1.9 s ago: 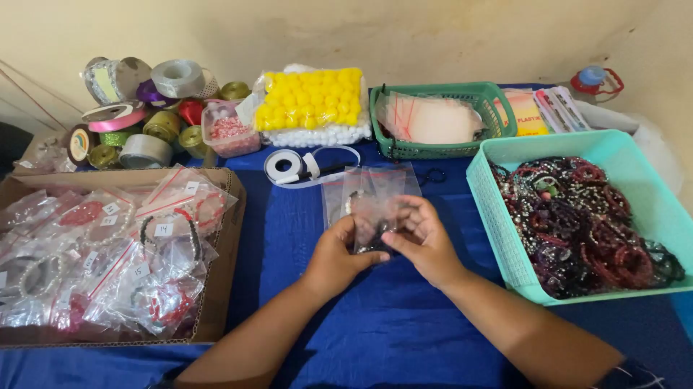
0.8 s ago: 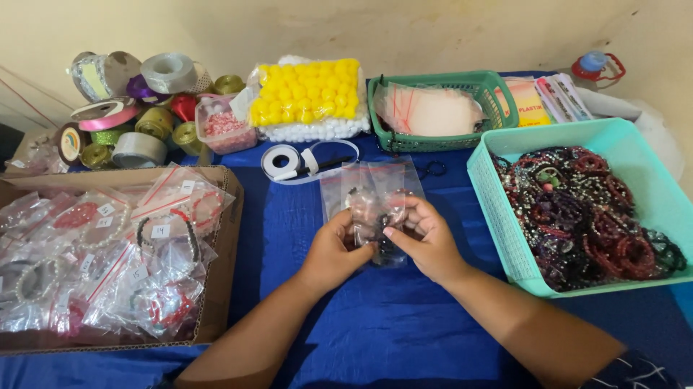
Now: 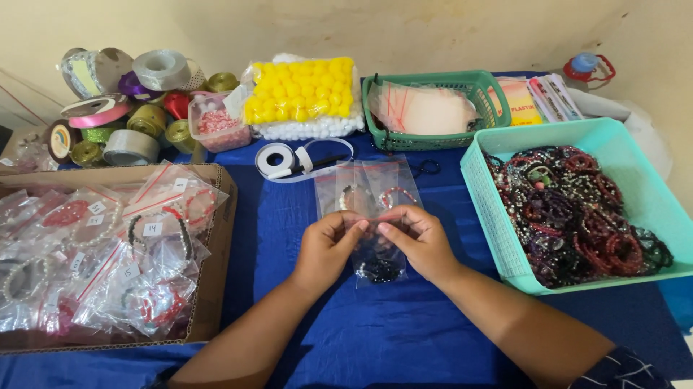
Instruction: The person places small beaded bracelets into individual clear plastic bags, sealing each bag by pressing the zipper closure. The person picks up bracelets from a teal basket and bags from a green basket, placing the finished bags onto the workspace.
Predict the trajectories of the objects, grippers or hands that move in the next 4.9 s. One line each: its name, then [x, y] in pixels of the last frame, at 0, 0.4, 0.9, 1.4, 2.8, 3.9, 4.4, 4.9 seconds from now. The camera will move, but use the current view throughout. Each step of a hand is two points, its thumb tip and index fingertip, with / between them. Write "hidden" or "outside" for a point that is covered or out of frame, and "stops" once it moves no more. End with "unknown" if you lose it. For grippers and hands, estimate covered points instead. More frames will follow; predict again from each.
clear zip bag: [380, 254] [379, 256] [381, 256] [379, 257] [363, 230] [357, 228] [363, 199] [363, 199]
black beaded bracelet: [379, 269] [380, 276] [383, 276] [381, 278] [367, 250] [376, 230] [379, 214] [379, 214]
left hand: [362, 226]/[367, 225] [368, 232]/[370, 229] [368, 232]/[375, 226] [369, 233]/[373, 231] [346, 212]/[351, 212] [347, 224]/[337, 192] [355, 233]/[351, 202] [355, 233]/[351, 203]
right hand: [384, 226]/[378, 221] [382, 231]/[380, 226] [383, 231]/[379, 224] [381, 232]/[378, 227] [381, 232]/[390, 204] [379, 239]/[375, 216] [417, 130]/[420, 120] [377, 110]/[402, 102]

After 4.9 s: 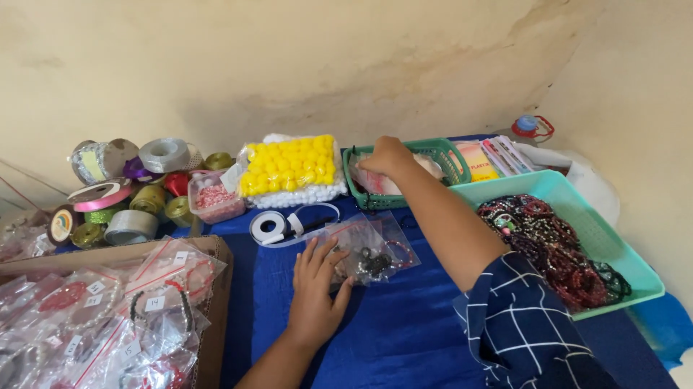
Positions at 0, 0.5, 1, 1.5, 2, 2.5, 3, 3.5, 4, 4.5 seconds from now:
clear zip bag: hidden [382, 170] [368, 175] [349, 250] [351, 250] [359, 261] [359, 262] [356, 268] stops
left hand: [350, 280]/[345, 252] [350, 280]/[344, 253] [346, 269]/[339, 246] [359, 281]/[352, 281] [361, 280]/[356, 281] [356, 284]/[349, 284] [353, 275]/[341, 267] [339, 261]/[338, 265] [337, 260]/[336, 255] [370, 292]/[353, 251]
right hand: [359, 167]/[380, 159] [376, 155]/[380, 162] [372, 182]/[376, 184] [364, 282]/[366, 276] [367, 279]/[364, 268] [376, 266]/[370, 261] [385, 263]/[388, 256] [386, 257]/[379, 254] [381, 259]/[377, 254] [370, 278]/[368, 264]

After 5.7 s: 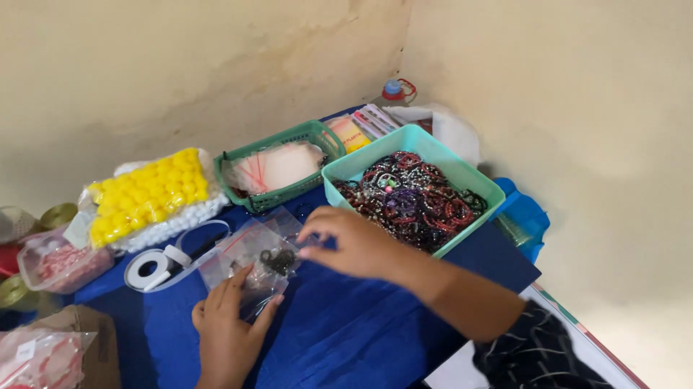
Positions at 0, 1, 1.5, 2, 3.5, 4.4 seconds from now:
clear zip bag: [256, 290] [253, 287] [252, 287] [254, 287] [262, 283] [284, 303]
black bracelet with green charm: [390, 184] [387, 183] [389, 176] [385, 170] [276, 272] [290, 295]
left hand: [280, 301]/[249, 267] [272, 299]/[243, 268] [272, 297]/[244, 266] [274, 298]/[247, 266] [278, 299]/[250, 265] [279, 291]/[280, 280]
right hand: [302, 258]/[301, 242] [392, 187]/[392, 182] [394, 161]/[395, 164] [395, 149]/[388, 155] [288, 269]/[286, 264] [289, 264]/[286, 249]

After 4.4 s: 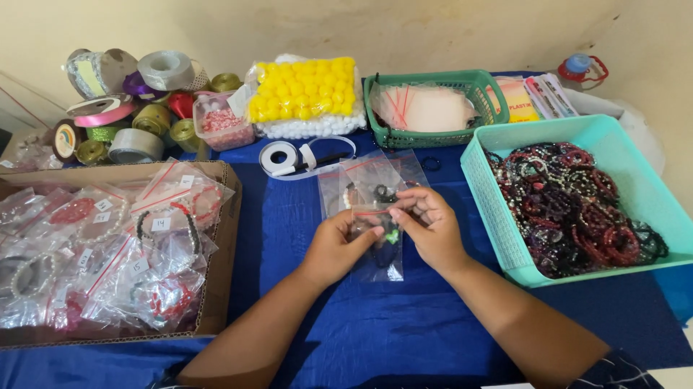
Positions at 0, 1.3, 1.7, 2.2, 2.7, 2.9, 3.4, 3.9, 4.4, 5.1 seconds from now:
clear zip bag: [378, 246] [381, 254] [379, 245] [384, 251] [381, 252] [371, 229] [388, 188] [381, 199] [384, 191] [384, 191]
black bracelet with green charm: [387, 242] [386, 260] [384, 252] [390, 258] [385, 261] [370, 235] [391, 202] [391, 208] [390, 201] [390, 201]
left hand: [378, 233]/[381, 224] [372, 224]/[374, 222] [362, 216]/[366, 216] [370, 225]/[374, 222] [370, 224]/[372, 225] [350, 207]/[352, 206] [334, 196]/[321, 174] [340, 202]/[319, 176] [344, 210]/[323, 184] [346, 209]/[326, 184]
right hand: [396, 213]/[399, 197] [388, 222]/[401, 201] [397, 213]/[409, 196] [392, 218]/[402, 192] [387, 223]/[400, 203] [384, 227]/[398, 207] [405, 197]/[401, 184] [393, 212]/[392, 190] [434, 128]/[437, 118] [416, 128]/[418, 107]

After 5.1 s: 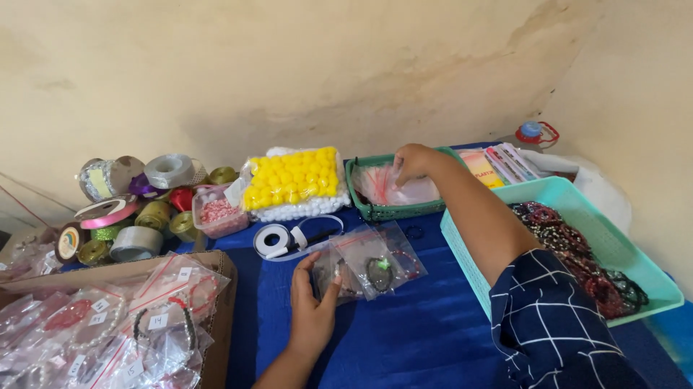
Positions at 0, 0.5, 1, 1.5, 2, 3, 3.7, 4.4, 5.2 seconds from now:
clear zip bag: [412, 186] [411, 184] [380, 237] [358, 275] [352, 266] [349, 258] [351, 263] [353, 270] [354, 278]
left hand: [338, 278]/[317, 255] [337, 279]/[317, 256] [342, 281]/[326, 259] [354, 286]/[353, 285] [356, 286]/[353, 282] [358, 290]/[356, 287] [365, 298]/[358, 294] [337, 279]/[328, 249] [335, 271]/[339, 278]
right hand: [397, 190]/[397, 170] [401, 179]/[399, 167] [375, 230]/[377, 223] [369, 284]/[371, 271] [358, 300]/[366, 285] [366, 287]/[367, 281] [371, 278]/[372, 272] [376, 282]/[369, 279] [379, 266]/[378, 266]

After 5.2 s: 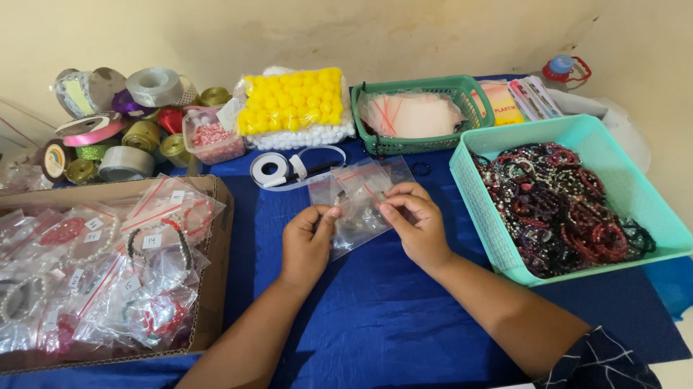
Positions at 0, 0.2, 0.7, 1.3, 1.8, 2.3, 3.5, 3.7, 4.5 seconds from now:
purple beaded bracelet: hidden hidden hidden hidden hidden hidden [537, 203] [540, 196] [559, 167]
left hand: [336, 212]/[340, 219] [336, 211]/[342, 225] [346, 220]/[329, 189] [368, 242]/[351, 198] [370, 244]/[357, 208] [369, 237]/[357, 205] [365, 235]/[348, 203] stops
right hand: [383, 209]/[381, 209] [384, 209]/[381, 207] [384, 206]/[377, 194] [368, 229]/[366, 222] [363, 234]/[368, 228] [371, 231]/[377, 205] [534, 215]/[539, 204] [537, 205]/[539, 199] [582, 148]/[554, 148]

